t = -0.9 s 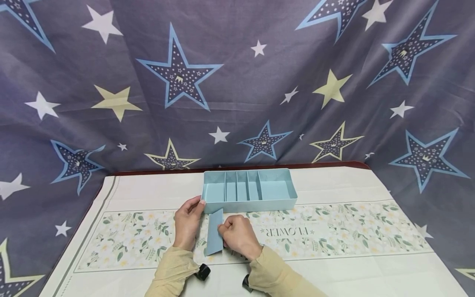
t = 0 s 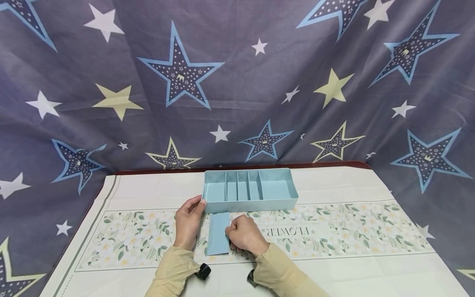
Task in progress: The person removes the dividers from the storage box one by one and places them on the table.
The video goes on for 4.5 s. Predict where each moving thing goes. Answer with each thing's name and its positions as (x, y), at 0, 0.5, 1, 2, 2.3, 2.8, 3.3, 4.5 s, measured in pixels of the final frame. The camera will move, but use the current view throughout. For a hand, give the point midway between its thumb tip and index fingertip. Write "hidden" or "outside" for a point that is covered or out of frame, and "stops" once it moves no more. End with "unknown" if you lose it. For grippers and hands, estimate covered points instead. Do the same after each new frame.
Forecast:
right hand: (224, 232) (224, 233) (227, 233) (235, 212) (243, 200) (246, 190) (250, 185) (256, 182)

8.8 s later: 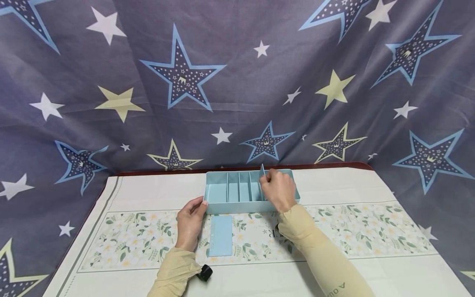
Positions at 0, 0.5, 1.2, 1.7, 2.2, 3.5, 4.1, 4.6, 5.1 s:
light blue plastic divider: (263, 178) (263, 177) (263, 180) (259, 199) (257, 210) (247, 229) stops
right hand: (260, 180) (261, 177) (265, 179) (261, 194) (259, 207) (248, 225) (246, 226) stops

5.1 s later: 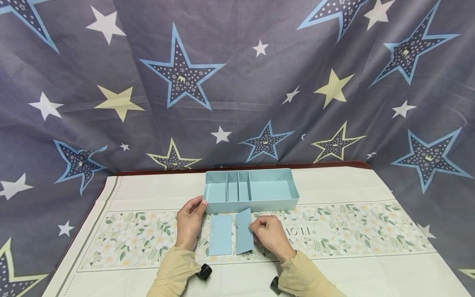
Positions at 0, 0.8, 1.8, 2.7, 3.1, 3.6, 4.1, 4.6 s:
right hand: (246, 227) (249, 228) (252, 231) (254, 230) (253, 225) (249, 224) (249, 215) (249, 203)

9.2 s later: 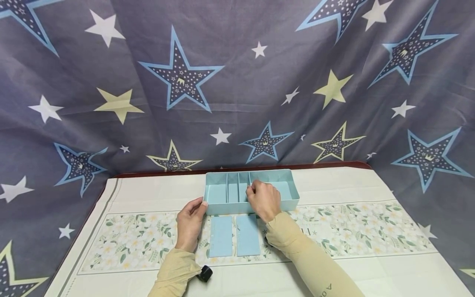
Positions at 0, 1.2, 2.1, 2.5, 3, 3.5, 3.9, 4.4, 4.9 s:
right hand: (246, 190) (247, 187) (247, 184) (248, 183) (249, 182) (251, 181) (251, 179) (257, 178) (261, 186)

